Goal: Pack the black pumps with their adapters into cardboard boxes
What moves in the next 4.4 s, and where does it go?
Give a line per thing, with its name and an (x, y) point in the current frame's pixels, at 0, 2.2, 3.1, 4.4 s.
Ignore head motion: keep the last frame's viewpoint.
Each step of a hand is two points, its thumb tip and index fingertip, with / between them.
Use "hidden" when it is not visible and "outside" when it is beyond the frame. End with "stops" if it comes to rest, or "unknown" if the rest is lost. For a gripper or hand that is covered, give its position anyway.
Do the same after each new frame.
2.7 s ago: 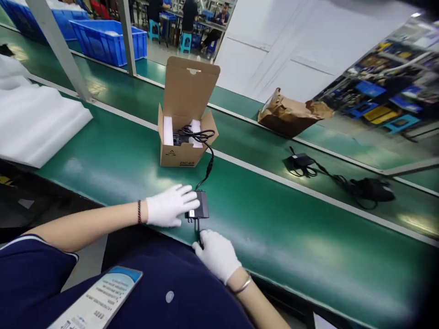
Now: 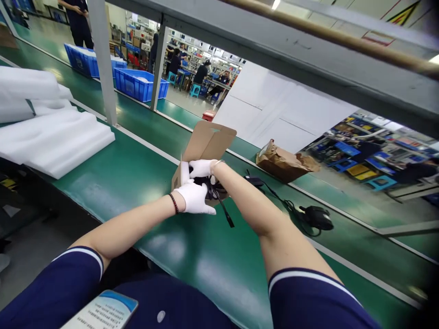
small brown cardboard box: (202, 178) (203, 180) (200, 187) (199, 187)
left hand: (218, 212)/(203, 192) (197, 201)/(206, 184) (194, 184)/(180, 166) (196, 205)/(184, 189)

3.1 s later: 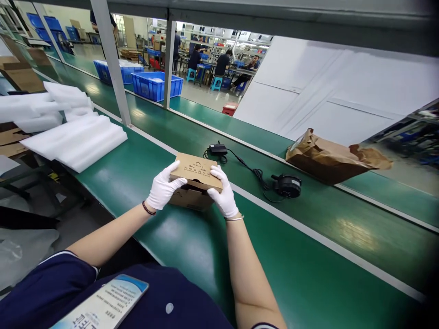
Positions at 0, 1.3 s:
left hand: (186, 178)/(177, 160) (192, 200)/(181, 183)
right hand: (207, 192)/(210, 173) (194, 196)/(189, 191)

